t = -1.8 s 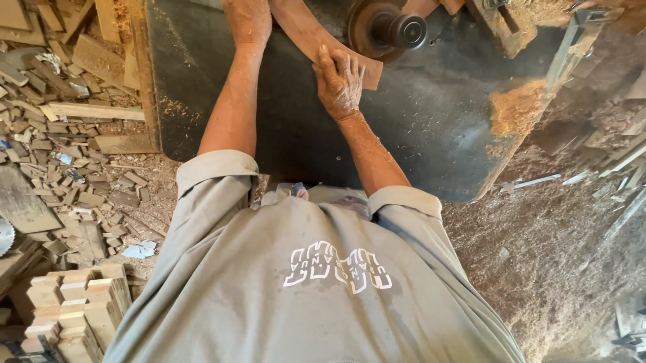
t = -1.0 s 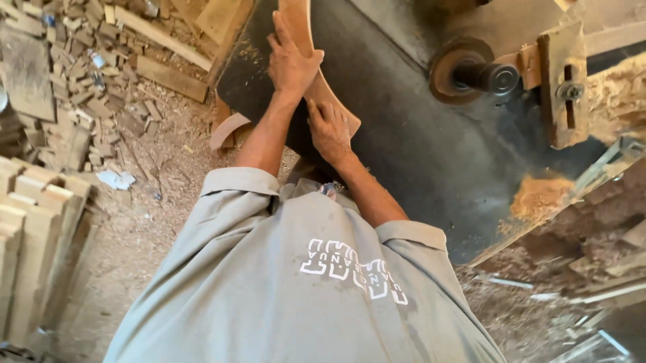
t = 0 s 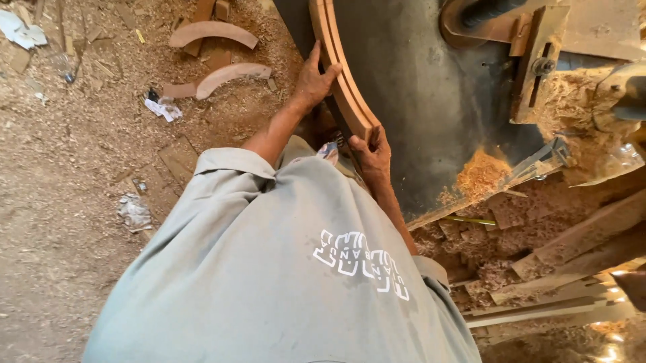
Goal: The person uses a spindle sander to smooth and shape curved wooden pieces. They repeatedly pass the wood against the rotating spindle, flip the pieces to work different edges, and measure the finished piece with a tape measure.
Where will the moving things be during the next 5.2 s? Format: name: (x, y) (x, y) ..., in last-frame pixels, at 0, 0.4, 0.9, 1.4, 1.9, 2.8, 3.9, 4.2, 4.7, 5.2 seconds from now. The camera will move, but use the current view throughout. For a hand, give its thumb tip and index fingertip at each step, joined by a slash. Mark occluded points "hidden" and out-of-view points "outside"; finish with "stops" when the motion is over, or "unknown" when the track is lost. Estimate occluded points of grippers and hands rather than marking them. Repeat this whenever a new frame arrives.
curved grooved wooden piece: (337, 69) (339, 69) (346, 67) (348, 55) (345, 61) (373, 91) (375, 77) (386, 62) (395, 63) (392, 60)
left hand: (340, 63)/(318, 40) (362, 124)/(350, 107) (356, 124)/(341, 103) (369, 121)/(353, 104) (321, 115)/(314, 111) (329, 83)/(321, 48) (317, 64)/(332, 27) (334, 36)/(343, 3) (345, 32)/(356, 3) (342, 23)/outside
right hand: (354, 137)/(363, 136) (353, 150)/(374, 127) (360, 158)/(379, 139) (437, 180)/(446, 180) (369, 126)/(349, 136) (377, 150)/(401, 138) (387, 131)/(424, 144) (401, 131)/(424, 136) (404, 126)/(423, 136) (387, 123)/(416, 121)

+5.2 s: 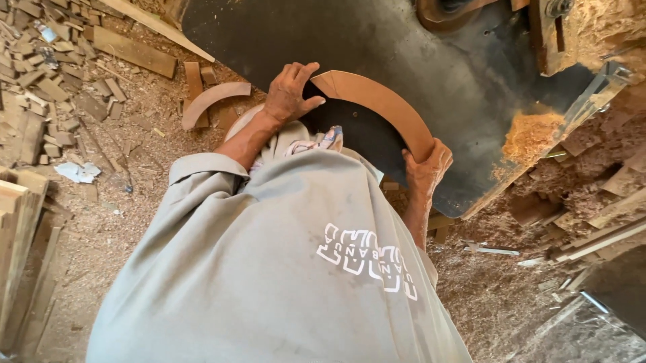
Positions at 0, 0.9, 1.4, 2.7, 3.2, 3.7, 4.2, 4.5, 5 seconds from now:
curved grooved wooden piece: (387, 101) (410, 98) (405, 128) (414, 109) (415, 104) (416, 102) (417, 99) stops
left hand: (326, 98)/(316, 65) (424, 135)/(411, 121) (391, 102)/(376, 105) (416, 64)/(402, 71) (417, 59)/(401, 67) (419, 56)/(404, 64) (420, 53)/(405, 59) stops
right hand: (406, 152)/(434, 139) (393, 157)/(427, 137) (385, 171)/(416, 159) (384, 144)/(421, 131) (386, 142)/(422, 129) (387, 138)/(423, 126) (386, 136)/(423, 124) (389, 134)/(425, 122) (391, 132)/(428, 120)

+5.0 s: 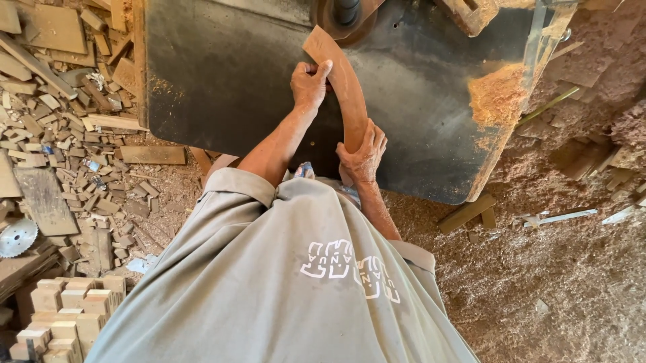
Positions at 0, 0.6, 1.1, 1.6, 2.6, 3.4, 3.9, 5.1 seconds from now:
curved grooved wooden piece: (351, 100) (353, 97) (353, 90) (351, 82) (347, 71) (332, 54) (316, 43) (285, 33)
left hand: (329, 61)/(320, 73) (327, 57)/(318, 70) (324, 53)/(315, 68) (318, 48)/(311, 64) (309, 42)/(304, 59) (286, 30)/(285, 50) (271, 28)/(272, 48) (251, 49)/(218, 27)
right hand: (342, 143)/(369, 119) (346, 138)/(372, 112) (348, 132)/(373, 105) (350, 126)/(375, 94) (352, 110)/(364, 91) (345, 90)/(351, 69) (337, 75)/(340, 55) (313, 59)/(311, 35)

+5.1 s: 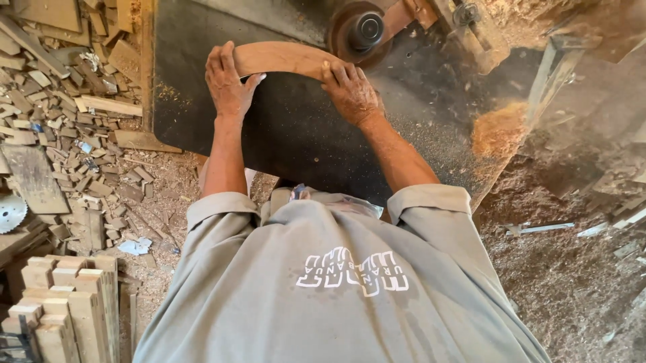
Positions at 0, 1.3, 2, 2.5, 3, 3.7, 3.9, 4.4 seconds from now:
curved grooved wooden piece: (298, 57) (289, 62) (278, 65) (270, 71) (266, 75) (245, 79) (224, 90) (241, 140)
left hand: (263, 71)/(231, 45) (244, 86)/(211, 67) (238, 97)/(203, 83) (238, 105)/(202, 93) (239, 109)/(201, 102) (231, 119)/(190, 116) (211, 133)/(174, 130) (214, 170)/(184, 153)
right hand: (324, 85)/(324, 63) (314, 72)/(304, 62) (300, 73)/(290, 65) (294, 75)/(283, 70) (287, 77)/(279, 74) (272, 80)/(256, 71) (236, 95)/(232, 85) (269, 152)/(264, 125)

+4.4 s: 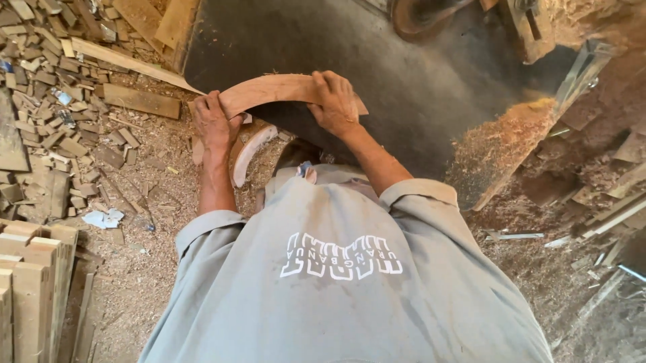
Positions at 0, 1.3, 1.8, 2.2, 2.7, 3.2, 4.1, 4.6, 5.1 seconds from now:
curved grooved wooden piece: (283, 88) (396, 162) (432, 199) (464, 232) (439, 172) (446, 186) (377, 130) (381, 115) (384, 105)
left hand: (242, 119)/(217, 93) (409, 175)/(402, 142) (448, 218)/(448, 174) (488, 274)/(511, 225) (428, 165)/(407, 153) (378, 157)/(370, 152) (373, 89)/(363, 88) (379, 71)/(369, 74) (383, 61)/(373, 65)
right hand: (310, 106)/(314, 73) (418, 175)/(443, 155) (401, 194)/(418, 170) (437, 210)/(466, 186) (426, 197)/(459, 181) (420, 197)/(452, 201) (348, 144)/(392, 133) (357, 132)/(396, 117) (359, 124)/(398, 108)

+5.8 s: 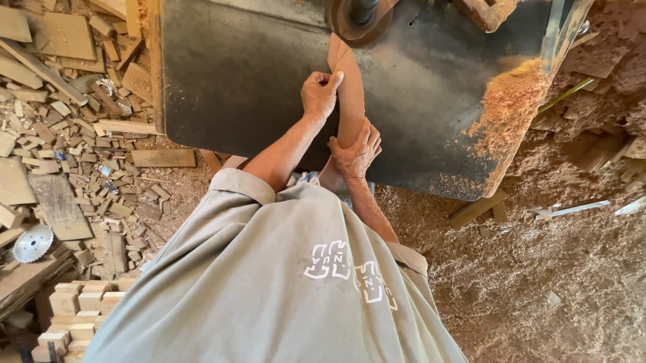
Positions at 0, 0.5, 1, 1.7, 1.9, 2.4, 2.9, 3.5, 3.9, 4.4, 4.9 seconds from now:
curved grooved wooden piece: (351, 115) (352, 111) (351, 109) (353, 106) (352, 106) (355, 102) (358, 94) (358, 85) (354, 74) (350, 62) (346, 54)
left hand: (340, 74)/(334, 80) (340, 72)/(334, 77) (340, 70)/(334, 76) (339, 67)/(334, 73) (338, 64)/(332, 76) (336, 61)/(331, 75) (334, 56)/(329, 71) (326, 49)/(323, 65) (317, 42)/(315, 60) (306, 37)/(306, 56) (295, 33)/(294, 52)
right hand: (331, 141)/(365, 117) (330, 139)/(365, 114) (331, 137)/(365, 113) (334, 135)/(367, 107) (337, 131)/(367, 109) (342, 128)/(369, 101) (345, 130)/(379, 111) (353, 123)/(372, 109) (355, 112)/(368, 100) (356, 104)/(367, 83) (364, 87)/(364, 70)

